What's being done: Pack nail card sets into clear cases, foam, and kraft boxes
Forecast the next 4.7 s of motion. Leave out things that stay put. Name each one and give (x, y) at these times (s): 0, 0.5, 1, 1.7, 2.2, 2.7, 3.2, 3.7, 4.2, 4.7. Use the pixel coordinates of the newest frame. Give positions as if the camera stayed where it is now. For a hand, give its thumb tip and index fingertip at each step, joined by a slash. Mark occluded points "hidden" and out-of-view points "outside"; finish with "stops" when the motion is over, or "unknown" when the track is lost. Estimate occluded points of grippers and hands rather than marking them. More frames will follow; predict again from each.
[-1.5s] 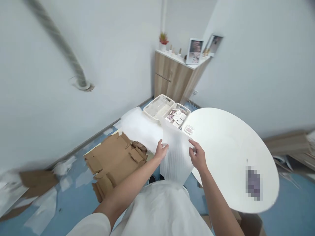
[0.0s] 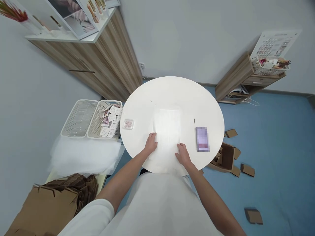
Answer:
clear case with nail card: (128, 124) (128, 124) (128, 124) (128, 124) (127, 126) (147, 133) (168, 147) (167, 146) (163, 150) (163, 150)
left hand: (156, 143)/(157, 134) (158, 156)/(160, 147) (158, 154)/(161, 145) (126, 135)/(122, 127) (126, 133)/(125, 125) (143, 141)/(145, 133) (163, 157)/(165, 146) (163, 157)/(164, 147) (157, 165)/(159, 156) (153, 153)/(156, 154)
right hand: (178, 153)/(177, 145) (171, 159)/(169, 149) (171, 158)/(171, 148) (134, 143)/(139, 133) (122, 134)/(130, 125) (150, 143)/(152, 135) (173, 156)/(172, 147) (172, 156)/(172, 147) (169, 162)/(168, 160) (169, 167)/(171, 158)

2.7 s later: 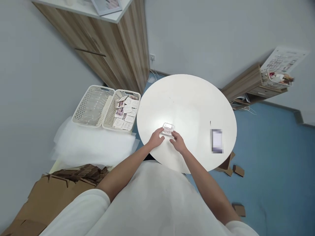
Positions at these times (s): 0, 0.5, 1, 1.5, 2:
clear case with nail card: (168, 129) (189, 145) (189, 145) (187, 148) (187, 148)
left hand: (163, 137)/(164, 129) (182, 154)/(183, 144) (182, 154)/(182, 145) (175, 161)/(177, 153) (173, 150)/(174, 151)
right hand: (171, 140)/(171, 132) (191, 154)/(189, 146) (190, 154)/(189, 145) (185, 159)/(183, 158) (187, 164)/(189, 156)

